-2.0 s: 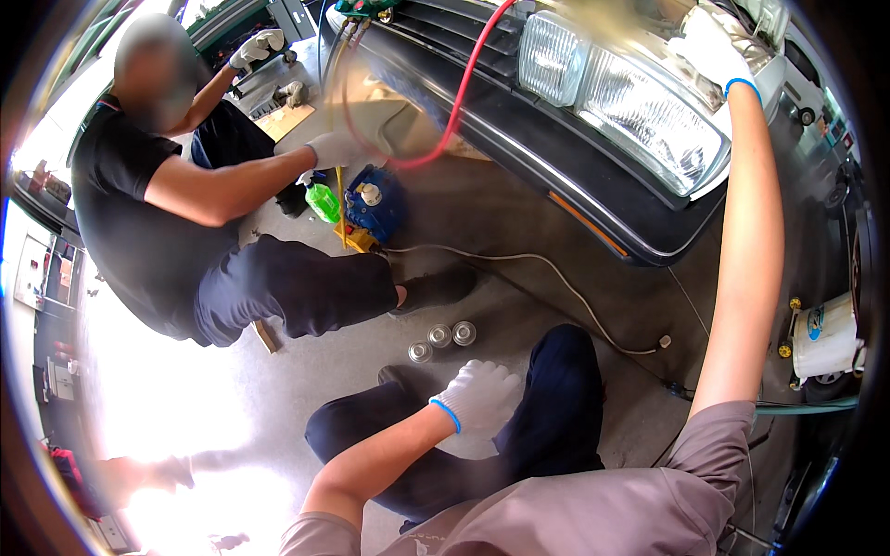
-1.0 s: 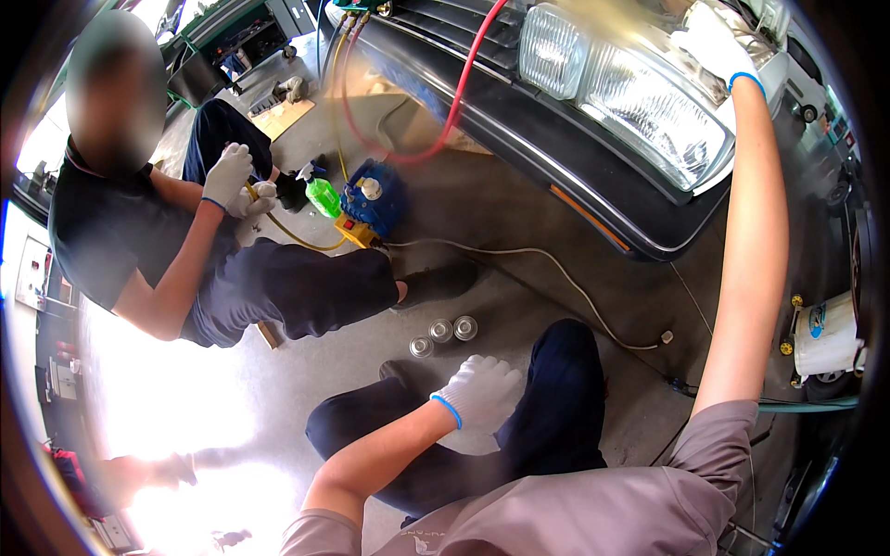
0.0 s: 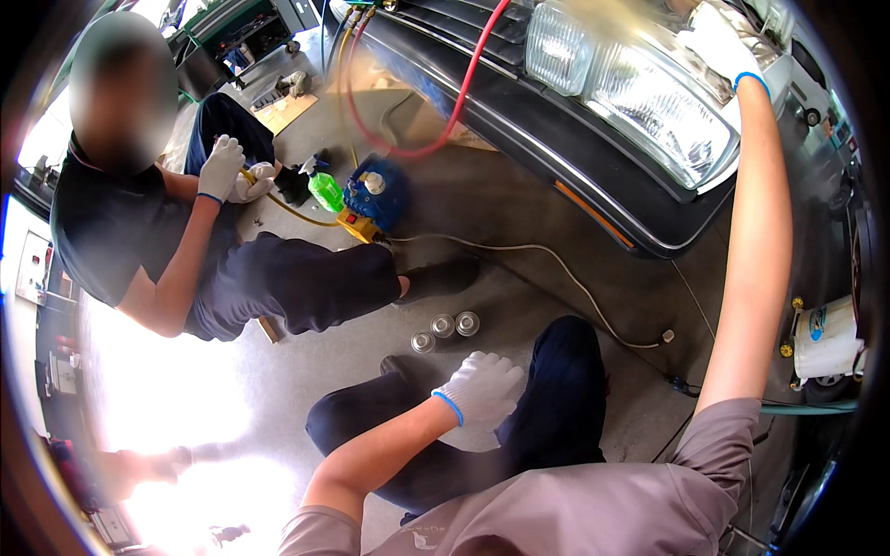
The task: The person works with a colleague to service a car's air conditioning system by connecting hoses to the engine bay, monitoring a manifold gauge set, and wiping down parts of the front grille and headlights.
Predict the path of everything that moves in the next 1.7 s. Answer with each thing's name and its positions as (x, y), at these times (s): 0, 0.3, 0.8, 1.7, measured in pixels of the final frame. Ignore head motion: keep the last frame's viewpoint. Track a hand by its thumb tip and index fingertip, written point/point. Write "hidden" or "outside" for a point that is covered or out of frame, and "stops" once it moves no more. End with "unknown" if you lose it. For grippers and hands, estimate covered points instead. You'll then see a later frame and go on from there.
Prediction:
right hand: (670, 28)/(696, 31) (672, 29)/(698, 31) (691, 30)/(706, 32) (684, 33)/(703, 42)

